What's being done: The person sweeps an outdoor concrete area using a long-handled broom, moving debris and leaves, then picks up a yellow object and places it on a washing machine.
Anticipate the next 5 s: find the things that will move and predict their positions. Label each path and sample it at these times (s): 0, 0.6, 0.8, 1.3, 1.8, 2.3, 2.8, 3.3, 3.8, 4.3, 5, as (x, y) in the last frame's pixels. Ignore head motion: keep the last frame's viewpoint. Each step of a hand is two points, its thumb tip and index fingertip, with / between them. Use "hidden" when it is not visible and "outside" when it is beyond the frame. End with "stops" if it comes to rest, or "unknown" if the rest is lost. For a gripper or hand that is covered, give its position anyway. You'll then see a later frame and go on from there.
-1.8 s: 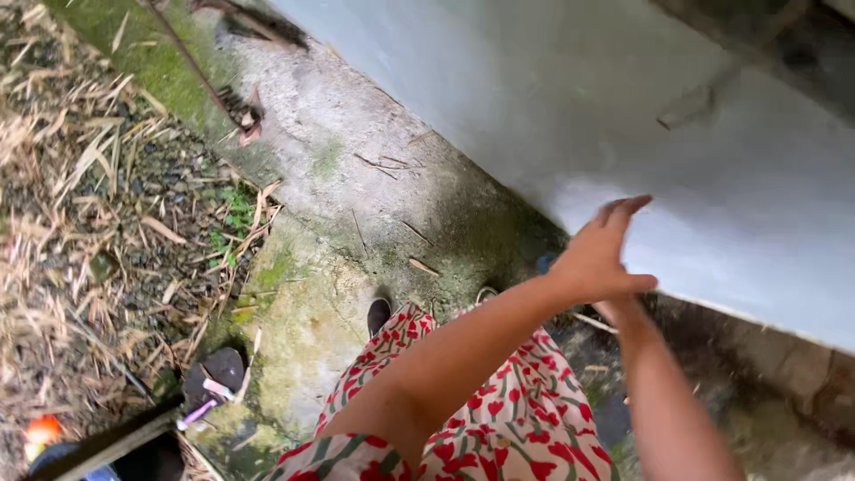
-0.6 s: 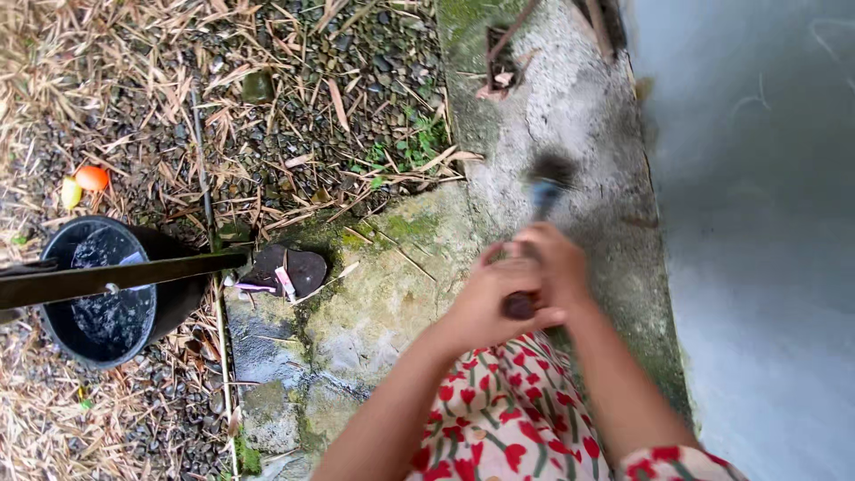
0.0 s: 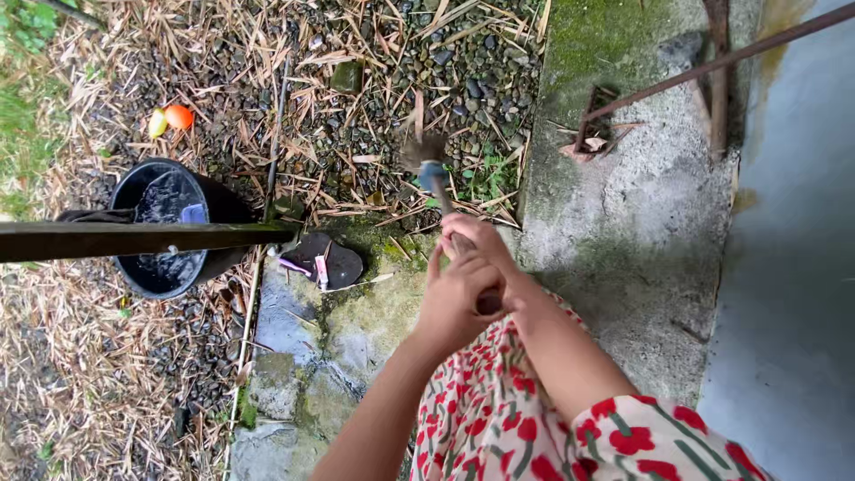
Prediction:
long-handled stick broom with blue collar: (454, 230) outside (517, 443) (426, 426) (295, 290) (471, 333) (630, 281) (505, 107) (579, 44) (602, 22) (494, 61)
long-handled rusty metal rake: (728, 59) (728, 59) (728, 59) (728, 59) (728, 59) (728, 59) (728, 59) (728, 59) outside (736, 72) (670, 106)
left hand: (525, 312)/(497, 297) outside outside outside (317, 378)/(307, 374) (434, 382)/(433, 363) (626, 319)/(620, 305) (572, 133)/(552, 129) (624, 49)/(589, 61) outside/(599, 24) (441, 67)/(452, 84)
right hand: (442, 246)/(448, 241) (573, 476)/(577, 465) (504, 435)/(511, 428) (420, 413)/(429, 405) (305, 290)/(308, 284) (472, 329)/(479, 324) (604, 307)/(600, 281) (486, 153)/(496, 119) (827, 38)/(822, 10) (809, 74)/(841, 68) (711, 120)/(727, 122)

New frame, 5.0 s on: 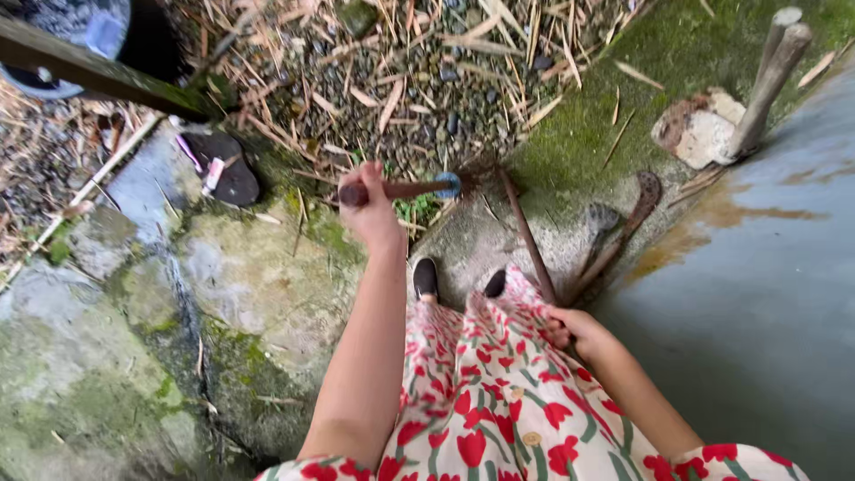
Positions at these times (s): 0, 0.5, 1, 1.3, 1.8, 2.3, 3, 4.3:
long-handled stick broom with blue collar: (407, 190) (444, 166) (458, 200) (431, 177) (459, 168) (421, 151) (404, 149) (415, 161)
long-handled rusty metal rake: (541, 274) (545, 288) (556, 284) (569, 271) (551, 270) (542, 272) (500, 265) (558, 234)
left hand: (361, 166)/(366, 180) (461, 149)/(451, 166) (503, 194)/(479, 196) (466, 159)/(441, 174) (493, 162)/(468, 164) (452, 134)/(432, 144) (413, 120)/(394, 133) (423, 138)/(410, 149)
right hand: (550, 308)/(555, 318) (559, 315)/(557, 324) (578, 319)/(574, 328) (588, 308)/(589, 318) (558, 304)/(555, 316) (551, 310)/(548, 322) (521, 323)/(517, 325) (560, 248)/(565, 256)

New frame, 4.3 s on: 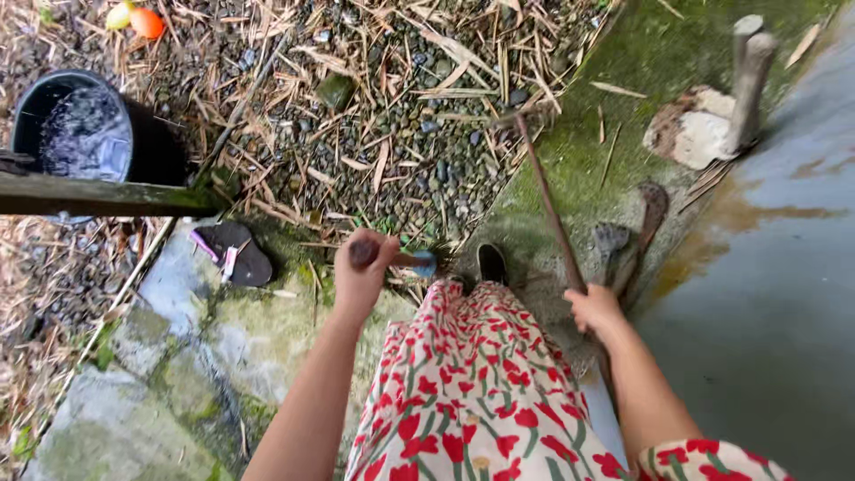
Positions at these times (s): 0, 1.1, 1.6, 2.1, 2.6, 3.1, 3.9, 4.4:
long-handled stick broom with blue collar: (397, 258) (457, 246) (518, 257) (595, 229) (615, 257) (514, 291) (621, 143) outside
long-handled rusty metal rake: (569, 261) (635, 291) (789, 270) (832, 282) (772, 264) stops
left hand: (401, 235)/(391, 247) (483, 224)/(465, 231) (545, 225)/(524, 236) (626, 192)/(599, 201) (637, 225)/(617, 238) (530, 321)/(520, 306) (628, 147)/(621, 136) outside
right hand: (567, 290)/(575, 297) (667, 386)/(682, 399) outside outside (596, 282)/(623, 234) (491, 285)/(492, 280) (588, 159)/(593, 157) outside

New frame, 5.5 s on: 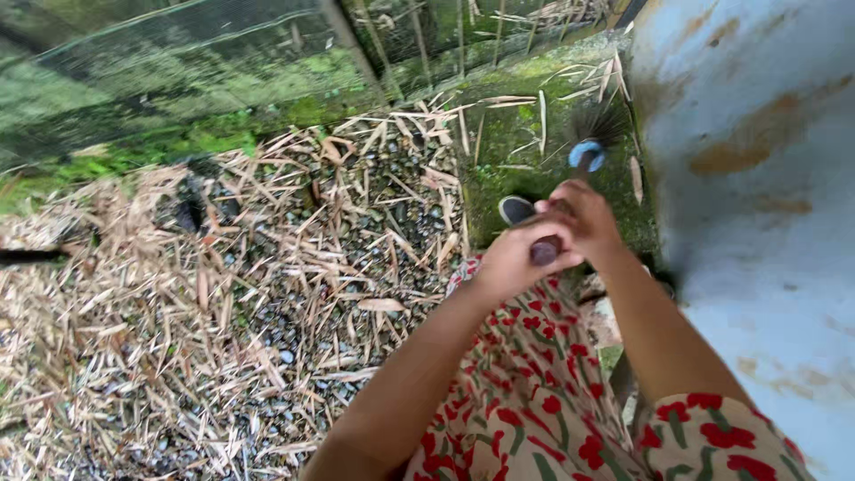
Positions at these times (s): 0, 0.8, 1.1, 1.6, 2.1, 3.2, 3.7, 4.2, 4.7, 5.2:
long-handled stick broom with blue collar: (569, 194) (592, 37) (549, 64) (244, 76) (275, 72) (300, 29) outside (467, 125) (589, 48) (423, 114)
left hand: (577, 264)/(563, 246) (642, 57)/(615, 59) (613, 57)/(595, 54) (289, 12)/(273, 32) (205, 3)/(187, 23) outside outside (566, 41)/(546, 43) (626, 49)/(613, 36) (482, 86)/(469, 76)
right hand: (541, 216)/(553, 208) (572, 85)/(569, 91) (534, 111)/(535, 112) outside outside (358, 88)/(319, 26) (503, 54)/(497, 37) (497, 145)/(491, 132) (559, 108)/(558, 98) (431, 152)/(435, 157)

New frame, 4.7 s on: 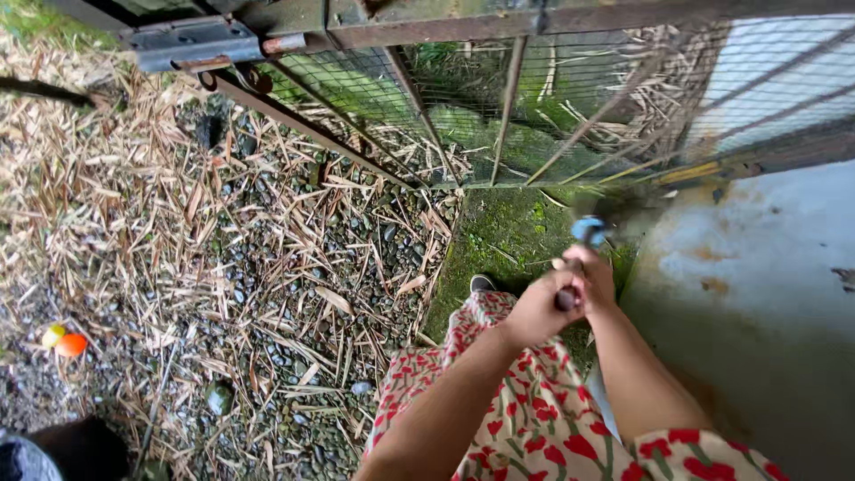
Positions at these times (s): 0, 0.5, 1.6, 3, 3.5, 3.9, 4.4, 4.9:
long-handled stick broom with blue collar: (577, 263) (397, 256) (498, 382) (425, 309) (226, 371) outside outside outside
left hand: (583, 313)/(579, 297) (436, 293)/(428, 281) (460, 447)/(461, 446) (470, 352)/(462, 332) (246, 357)/(244, 360) outside outside outside
right hand: (539, 277)/(544, 267) (400, 269)/(404, 272) (484, 367)/(488, 368) (411, 318)/(412, 303) (263, 367)/(252, 361) outside outside outside

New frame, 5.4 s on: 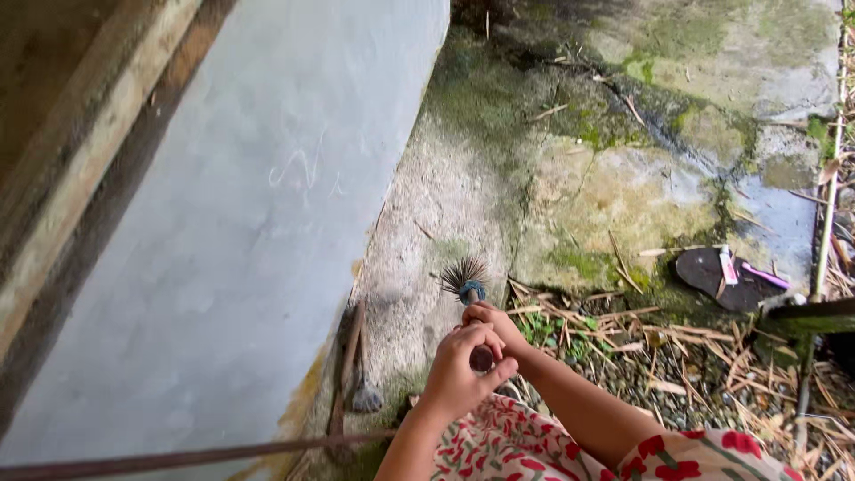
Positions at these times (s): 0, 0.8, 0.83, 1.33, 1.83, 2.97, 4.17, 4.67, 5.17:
long-handled stick broom with blue collar: (476, 318) (499, 92) (500, 90) (641, 53) outside outside outside outside outside
left hand: (513, 358)/(492, 356) (554, 102)/(538, 99) (555, 97)/(539, 95) (663, 44)/(655, 41) outside outside outside outside outside
right hand: (467, 326)/(467, 321) (502, 113)/(492, 110) (501, 109)/(492, 106) (619, 95)/(620, 94) outside outside outside outside outside

